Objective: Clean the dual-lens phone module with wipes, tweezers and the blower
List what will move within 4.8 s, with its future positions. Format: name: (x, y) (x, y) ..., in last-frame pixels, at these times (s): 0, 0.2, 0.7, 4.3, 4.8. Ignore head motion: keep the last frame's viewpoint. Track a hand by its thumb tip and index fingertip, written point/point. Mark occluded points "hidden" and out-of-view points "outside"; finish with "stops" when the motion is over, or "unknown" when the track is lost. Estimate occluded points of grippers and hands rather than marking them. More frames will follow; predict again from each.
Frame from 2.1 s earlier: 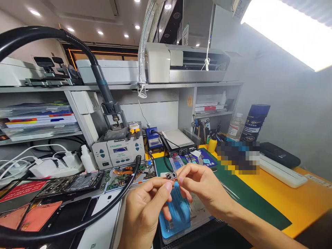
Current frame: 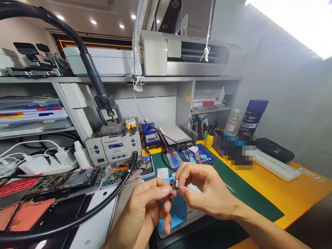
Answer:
dual-lens phone camera module: (174, 184) (174, 185) (173, 183) (169, 180) (169, 181)
right hand: (182, 194)/(183, 195) (183, 193)/(184, 195) (182, 193)/(182, 194) (174, 175)/(173, 195) (174, 182)/(169, 195)

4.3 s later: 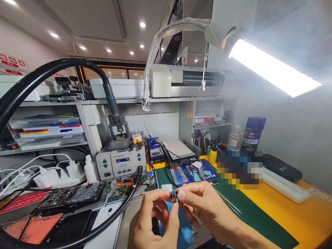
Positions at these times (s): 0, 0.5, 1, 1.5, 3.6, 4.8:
right hand: (179, 191)/(178, 212) (179, 198)/(174, 212) (179, 203)/(172, 199) (179, 197)/(174, 202) (184, 202)/(180, 208) (181, 191)/(183, 201)

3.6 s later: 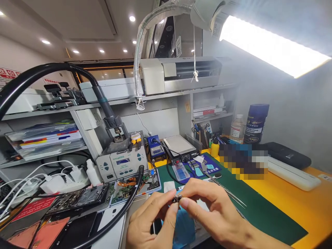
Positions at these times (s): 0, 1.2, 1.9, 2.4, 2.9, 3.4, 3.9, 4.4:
dual-lens phone camera module: (177, 199) (178, 198) (175, 195) (171, 193) (172, 194) (173, 202) (174, 205) (173, 199)
left hand: (176, 205)/(178, 193) (166, 205)/(176, 201) (173, 201)/(172, 202) (172, 195)/(169, 200) (170, 201)/(170, 199) (170, 205)/(172, 206) unknown
right hand: (181, 202)/(178, 208) (180, 189)/(183, 200) (178, 186)/(179, 203) (176, 193)/(174, 192) (179, 196)/(174, 196) (184, 204)/(177, 204) (187, 206)/(178, 207) (183, 205)/(174, 202)

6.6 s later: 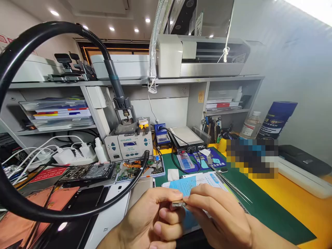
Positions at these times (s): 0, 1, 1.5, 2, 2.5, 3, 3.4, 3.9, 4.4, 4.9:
dual-lens phone camera module: (178, 204) (173, 197) (174, 194) (179, 185) (180, 189) (182, 195) (181, 196) (178, 193) (179, 195) (182, 195)
left hand: (181, 194)/(166, 210) (173, 187)/(165, 199) (172, 184)/(164, 201) (181, 188)/(179, 196) (181, 192)/(178, 205) (182, 193)/(182, 207) (180, 193)/(183, 207) (175, 191)/(175, 201) (175, 192)/(174, 202) (177, 193)/(176, 203)
right hand: (195, 208)/(185, 207) (188, 206)/(176, 198) (186, 200)/(177, 201) (183, 187)/(191, 203) (185, 190)/(194, 207) (186, 192)/(188, 213) (185, 193)/(186, 211) (186, 190)/(190, 201) (189, 199)/(181, 196) (191, 199)/(183, 196)

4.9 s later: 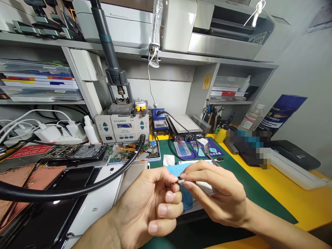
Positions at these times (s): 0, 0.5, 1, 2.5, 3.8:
left hand: (174, 178)/(174, 189) (174, 178)/(173, 186) (176, 178)/(175, 186) (179, 181)/(187, 184) (177, 179)/(186, 181)

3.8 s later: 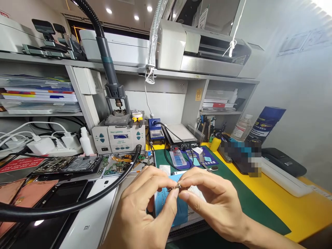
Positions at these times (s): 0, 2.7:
right hand: (183, 194)/(179, 190) (189, 195)/(186, 192)

